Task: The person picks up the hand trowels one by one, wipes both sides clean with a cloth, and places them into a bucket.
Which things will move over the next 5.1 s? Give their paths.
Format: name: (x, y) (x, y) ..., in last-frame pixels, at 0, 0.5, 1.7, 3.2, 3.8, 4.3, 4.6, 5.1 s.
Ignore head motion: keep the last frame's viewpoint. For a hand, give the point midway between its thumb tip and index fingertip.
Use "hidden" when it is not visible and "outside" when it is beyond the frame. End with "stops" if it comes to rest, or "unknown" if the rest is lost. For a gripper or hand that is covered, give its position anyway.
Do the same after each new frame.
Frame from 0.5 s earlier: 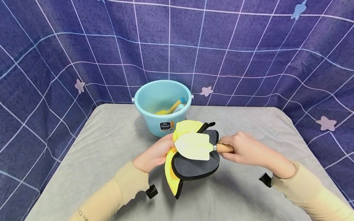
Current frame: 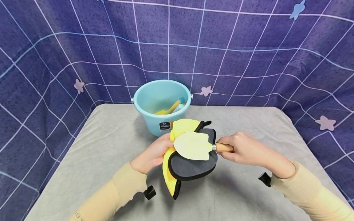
yellow and dark gray cloth: (186, 160) (177, 157) (166, 156) (134, 136) (113, 117) (105, 114) stops
pale yellow trowel with wooden handle: (202, 147) (204, 147) (207, 149) (211, 138) (206, 117) (196, 106) (190, 102) (178, 99)
left hand: (179, 142) (173, 140) (159, 142) (123, 131) (102, 114) (91, 112) (92, 110) (94, 113)
right hand: (220, 153) (223, 153) (225, 155) (226, 145) (216, 127) (209, 116) (201, 109) (186, 104)

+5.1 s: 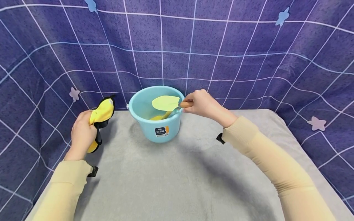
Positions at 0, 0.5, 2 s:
yellow and dark gray cloth: (100, 121) (108, 119) (115, 126)
pale yellow trowel with wooden handle: (172, 104) (161, 107) (156, 117)
left hand: (89, 120) (98, 122) (113, 125)
right hand: (179, 109) (169, 111) (158, 114)

